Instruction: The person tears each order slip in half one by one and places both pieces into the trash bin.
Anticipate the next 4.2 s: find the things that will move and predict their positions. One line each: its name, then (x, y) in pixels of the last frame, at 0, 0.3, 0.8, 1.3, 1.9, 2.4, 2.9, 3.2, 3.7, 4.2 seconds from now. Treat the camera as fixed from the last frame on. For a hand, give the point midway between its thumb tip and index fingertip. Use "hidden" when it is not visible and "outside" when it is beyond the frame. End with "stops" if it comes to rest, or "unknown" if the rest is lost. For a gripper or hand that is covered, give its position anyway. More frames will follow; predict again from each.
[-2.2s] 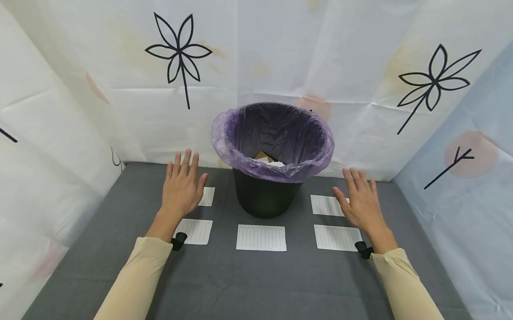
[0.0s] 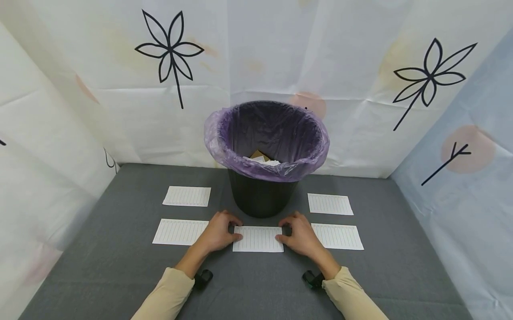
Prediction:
white lined order slip: (258, 239) (258, 240) (258, 241) (263, 234) (263, 231) (265, 225) (266, 224) (266, 224) (266, 226) (268, 228)
left hand: (239, 234) (239, 235) (243, 231) (250, 228) (258, 223) (260, 218) (261, 216) (261, 216) stops
right hand: (277, 235) (277, 235) (277, 233) (275, 229) (272, 223) (271, 218) stops

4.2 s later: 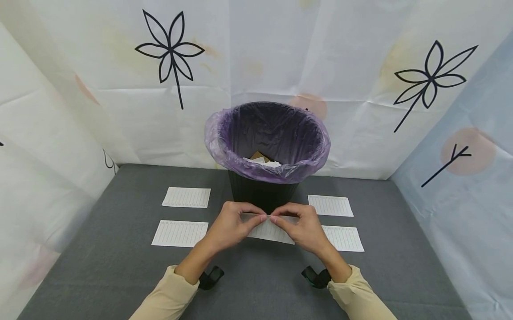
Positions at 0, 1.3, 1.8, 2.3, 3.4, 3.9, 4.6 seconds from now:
white lined order slip: (269, 229) (266, 233) (264, 231) (257, 221) (230, 214) (220, 182) (219, 128)
torn half of order slip: hidden hidden hidden hidden (310, 210) (324, 181) (331, 130)
left hand: (266, 219) (266, 220) (264, 215) (256, 206) (236, 197) (227, 162) (230, 105)
right hand: (269, 219) (271, 221) (272, 220) (278, 217) (313, 196) (328, 165) (334, 109)

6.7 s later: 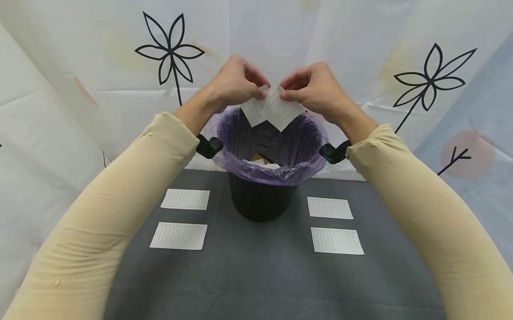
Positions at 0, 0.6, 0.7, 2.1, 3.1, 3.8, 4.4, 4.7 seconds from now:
left hand: (267, 91) (270, 93) (270, 94) (260, 159) (260, 216) (248, 226) (203, 225) (179, 223)
right hand: (279, 91) (281, 95) (283, 95) (298, 170) (282, 216) (272, 229) (252, 235) (238, 238)

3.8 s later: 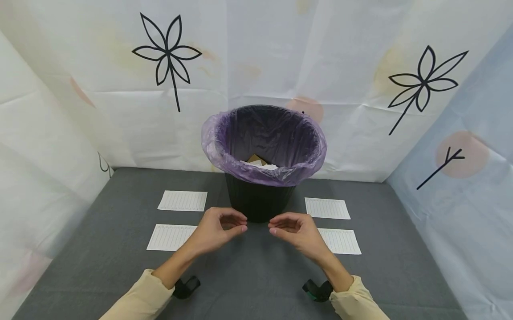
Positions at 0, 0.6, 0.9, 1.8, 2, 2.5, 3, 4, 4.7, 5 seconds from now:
white lined order slip: (172, 237) (172, 237) (172, 237) (180, 237) (178, 237) (180, 237) (189, 240) (223, 227) (253, 225) (260, 226)
left hand: (245, 226) (201, 226) (176, 224) (168, 232) (168, 234) (172, 234) (181, 234) (217, 223) (246, 223) (255, 222)
right hand: (269, 229) (250, 235) (235, 238) (207, 233) (205, 233) (198, 231) (199, 229) (227, 223) (257, 223) (267, 222)

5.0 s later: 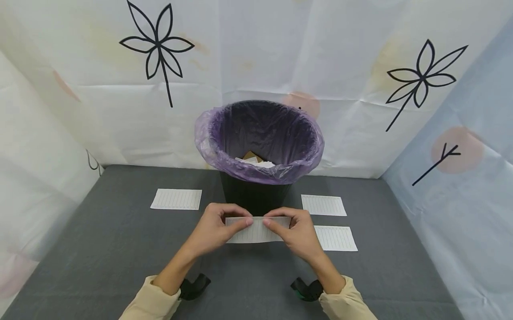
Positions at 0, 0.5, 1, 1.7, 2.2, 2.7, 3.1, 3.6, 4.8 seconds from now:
white lined order slip: (257, 230) (263, 228) (263, 228) (263, 230) (263, 232) (260, 233) (259, 230) (255, 224) (230, 203)
left hand: (251, 222) (259, 219) (259, 219) (261, 221) (262, 221) (260, 218) (261, 215) (254, 206) (237, 187)
right hand: (263, 222) (269, 220) (267, 218) (264, 220) (264, 223) (264, 222) (265, 219) (271, 213) (304, 187)

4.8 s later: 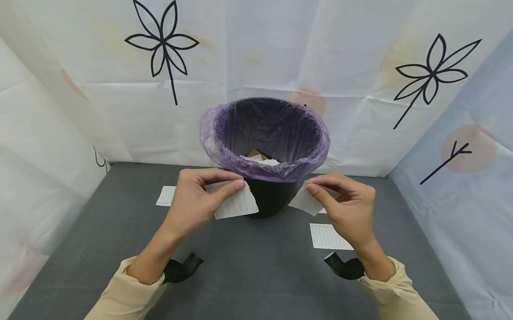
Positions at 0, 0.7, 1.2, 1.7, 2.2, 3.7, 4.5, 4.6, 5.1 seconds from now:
white lined order slip: (235, 201) (239, 163) (244, 117) (248, 88) (249, 91) hidden hidden hidden hidden
torn half of order slip: (309, 199) (329, 168) (332, 131) (318, 97) (302, 96) hidden hidden hidden hidden
left hand: (242, 185) (251, 146) (260, 96) (263, 65) (261, 71) (256, 100) (255, 130) (256, 137) (265, 177)
right hand: (309, 186) (327, 150) (329, 107) (309, 75) (287, 74) (297, 104) (308, 135) (309, 140) (312, 169)

